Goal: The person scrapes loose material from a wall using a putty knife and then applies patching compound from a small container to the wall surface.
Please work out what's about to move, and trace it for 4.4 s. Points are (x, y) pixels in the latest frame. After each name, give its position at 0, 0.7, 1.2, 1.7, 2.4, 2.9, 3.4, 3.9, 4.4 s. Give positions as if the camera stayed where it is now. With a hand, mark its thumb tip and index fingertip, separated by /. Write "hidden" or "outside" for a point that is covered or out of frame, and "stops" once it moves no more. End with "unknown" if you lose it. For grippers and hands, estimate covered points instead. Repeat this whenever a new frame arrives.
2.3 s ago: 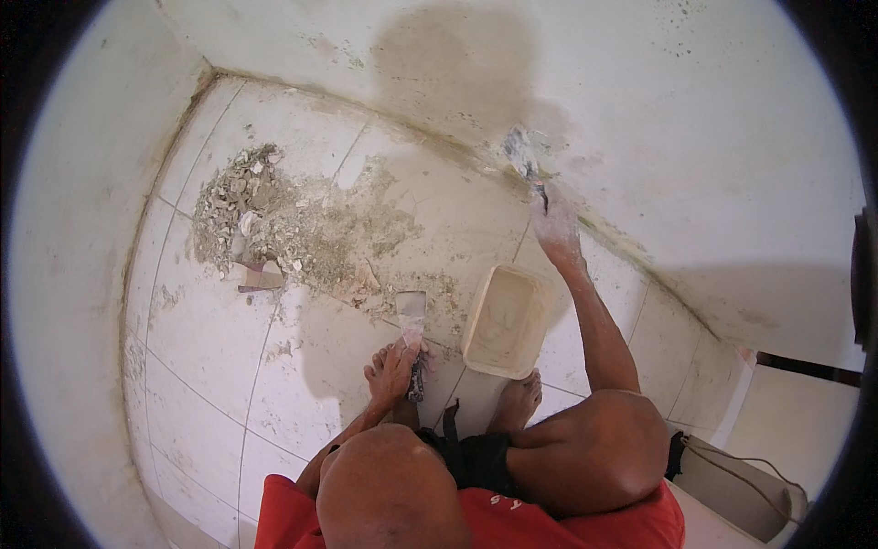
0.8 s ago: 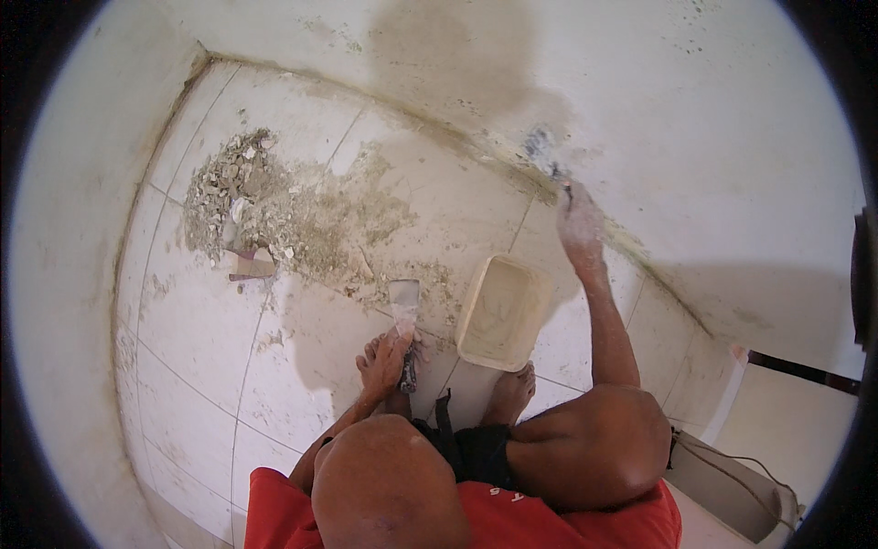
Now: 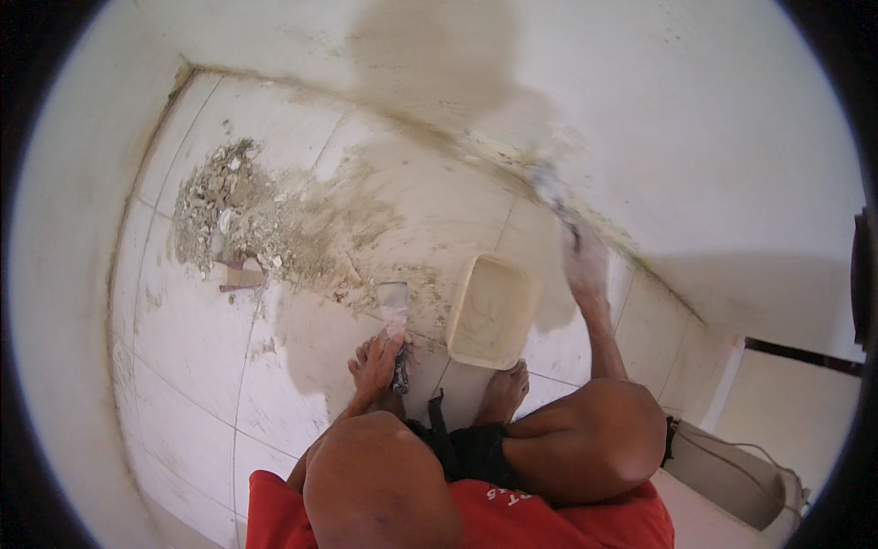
wide putty knife with orange and black handle: (560, 206) (578, 195) (613, 195) (556, 167) (553, 167) (609, 289) (553, 298) (556, 279) (545, 293)
narrow putty knife with black handle: (397, 332) (382, 330) (385, 328) (388, 327) (385, 325) (392, 316) (466, 293) (476, 303) (463, 303)
left hand: (393, 347)/(390, 341) (382, 347)/(380, 350) (387, 347)/(384, 351) (391, 349)/(388, 352) (389, 345)/(387, 349) (392, 323)/(394, 332) (465, 288)/(461, 305) (468, 306)/(458, 325) (457, 304)/(446, 320)
right hand: (567, 231)/(572, 217) (590, 219)/(593, 211) (621, 211)/(624, 210) (560, 190)/(569, 189) (561, 186)/(570, 187) (613, 299)/(608, 297) (567, 319)/(540, 311) (562, 302)/(565, 277) (551, 306)/(552, 277)

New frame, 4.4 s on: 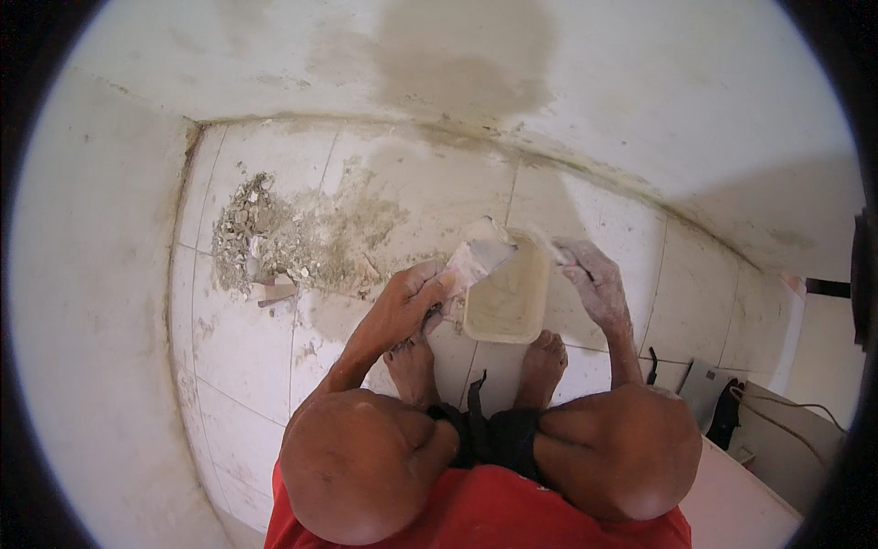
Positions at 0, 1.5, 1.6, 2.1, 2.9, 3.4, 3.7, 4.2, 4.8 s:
wide putty knife with orange and black handle: (558, 255) (592, 260) (609, 262) (648, 259) (665, 293) (603, 351) (601, 283) (595, 179) (545, 159)
narrow putty knife with black handle: (458, 276) (456, 269) (457, 268) (526, 292) (539, 149) (566, 142) (529, 162) (272, 170) (223, 162)
cream plastic tub of patching compound: (506, 288) (507, 285) (508, 283) (594, 291) (617, 298) stops
left hand: (449, 277)/(447, 295) (464, 288)/(455, 281) (476, 288)/(466, 281) (525, 307)/(523, 290) (534, 174)/(536, 169) (559, 148)/(582, 138) (535, 180)/(535, 176) (284, 191)/(285, 184) (241, 173)/(245, 181)
right hand: (568, 269)/(563, 238) (602, 274)/(588, 271) (620, 276)/(606, 278) (662, 275)/(640, 268) (652, 289)/(648, 285) (590, 355)/(584, 355) (598, 298)/(588, 282) (589, 184)/(597, 173) (541, 163)/(571, 156)

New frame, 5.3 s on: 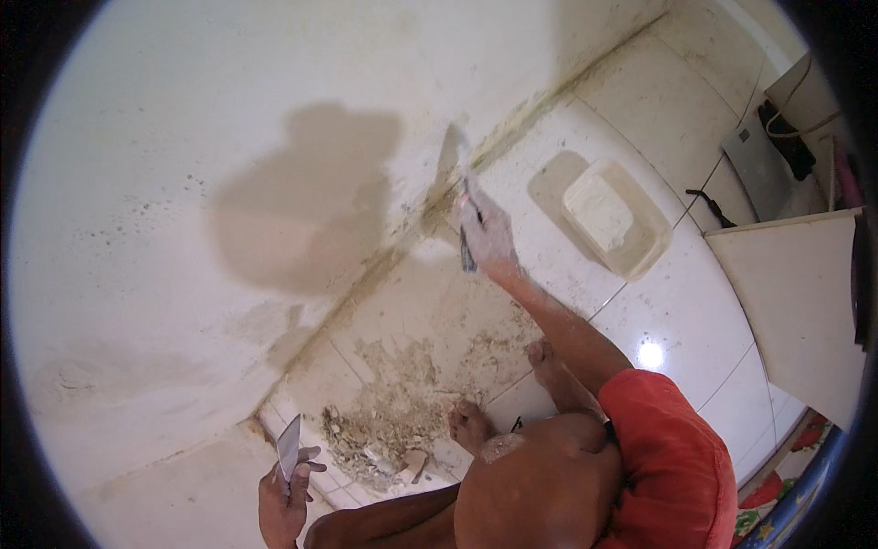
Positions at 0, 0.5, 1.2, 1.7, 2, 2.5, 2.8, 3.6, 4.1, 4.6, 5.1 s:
wide putty knife with orange and black handle: (465, 195) (451, 213) (504, 295) (659, 203) (623, 192) (629, 216) (615, 205) (536, 279) (452, 250) (430, 239) (411, 222)
narrow putty knife with black handle: (287, 464) (295, 456) (303, 453) (502, 262) (563, 238) (575, 239) (576, 236) (355, 325) outside outside outside
left hand: (303, 461)/(312, 456) (309, 456)/(318, 451) (309, 461)/(302, 449) (518, 283)/(509, 271) (578, 229)/(561, 225) (595, 235)/(582, 227) (599, 230)/(593, 230) (374, 329)/(365, 321) outside outside outside
right hand: (466, 200)/(466, 191) (445, 213)/(448, 198) (509, 300)/(496, 293) (669, 199)/(660, 183) (623, 195)/(618, 185) (634, 209)/(632, 204) (625, 212)/(626, 210) (548, 280)/(543, 274) (449, 246)/(457, 257) (427, 224)/(426, 231) (410, 203)/(400, 210)

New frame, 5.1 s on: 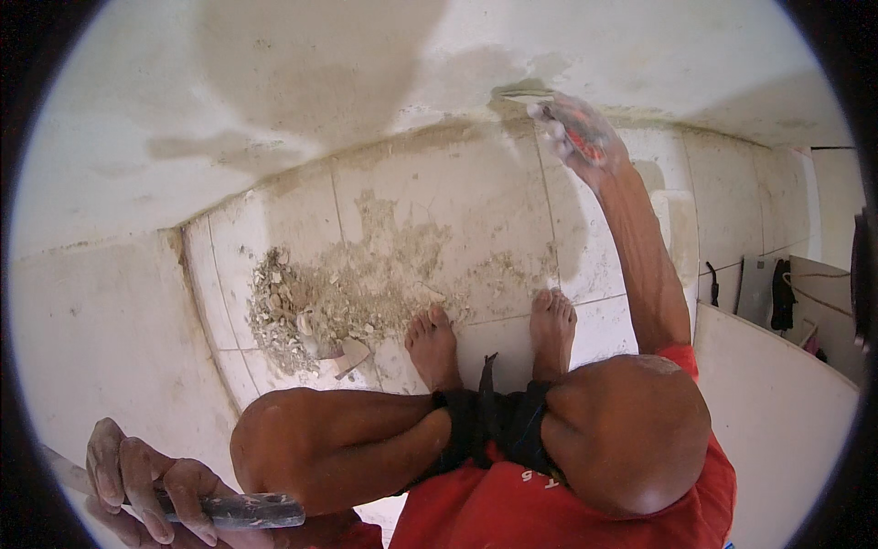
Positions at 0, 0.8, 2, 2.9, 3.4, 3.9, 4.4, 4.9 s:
wide putty knife with orange and black handle: (549, 114) (530, 145) (607, 115) (499, 120) (474, 149) (401, 142) (419, 108) (460, 110)
narrow putty knife with black handle: (154, 501) (154, 501) (141, 472) (118, 450) (92, 434) (90, 430) (71, 435) (85, 420)
left hand: (94, 489)/(116, 501) (97, 494)/(112, 489) (91, 461)/(117, 472) (96, 480)/(124, 484) (100, 487)/(122, 489) (95, 477)/(117, 479) (101, 495)/(121, 492) (101, 468)/(123, 469)
right hand: (566, 100)/(546, 97) (535, 133)/(523, 139) (638, 124)/(620, 117) (484, 117)/(484, 118) (457, 152)/(453, 152) (384, 153)/(409, 132) (398, 110)/(404, 104) (431, 119)/(435, 114)

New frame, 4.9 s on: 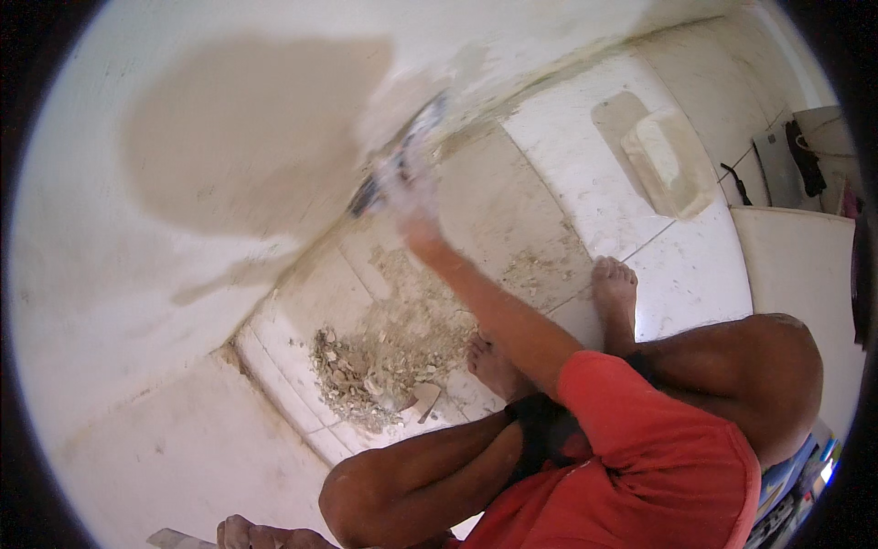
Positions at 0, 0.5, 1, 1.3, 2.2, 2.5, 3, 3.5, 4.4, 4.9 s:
wide putty knife with orange and black handle: (399, 152) (497, 202) (685, 165) (688, 197) (724, 210) (718, 169) (474, 152) (410, 168) (448, 178) (440, 155)
narrow putty knife with black handle: (203, 545) (235, 412) (613, 196) (646, 207) (600, 169) (493, 57) outside outside outside outside
cream plastic tub of patching compound: (669, 165) (669, 165) (669, 165) (668, 158) (687, 170) stops
left hand: outside (292, 413)/(290, 400) (643, 199)/(633, 201) (667, 206)/(659, 204) (627, 179)/(615, 181) (562, 97)/(526, 100) outside outside outside outside
right hand: (378, 176)/(381, 168) (511, 222)/(491, 209) (703, 175)/(700, 168) (700, 213)/(694, 200) (732, 217)/(726, 222) (726, 169)/(715, 176) (469, 142)/(470, 142) (396, 184)/(406, 174) (449, 188)/(449, 186) (429, 151)/(427, 153)

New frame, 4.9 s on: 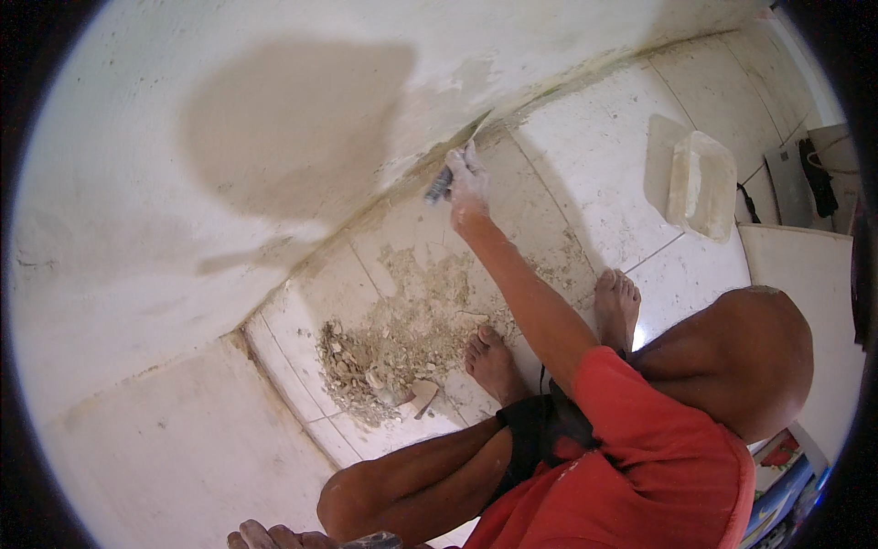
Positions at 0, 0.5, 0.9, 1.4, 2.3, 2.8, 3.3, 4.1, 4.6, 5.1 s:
wide putty knife with orange and black handle: (461, 156) (439, 209) (451, 173) (401, 169) (399, 252) (558, 126) (560, 65) (546, 106) (469, 168) (527, 100)
narrow putty knife with black handle: (336, 545) (354, 544) (359, 543) outside (335, 541) (310, 538) (279, 546) (309, 524) (305, 522) (355, 517)
left hand: outside outside outside outside outside outside outside outside stops
right hand: (451, 152)/(448, 154) (433, 205)/(426, 219) (446, 177)/(446, 156) (381, 181)/(401, 154) (392, 246)/(385, 227) (572, 122)/(562, 126) (565, 53)/(563, 50) (532, 113)/(532, 99) (458, 183)/(466, 156) (512, 108)/(513, 98)

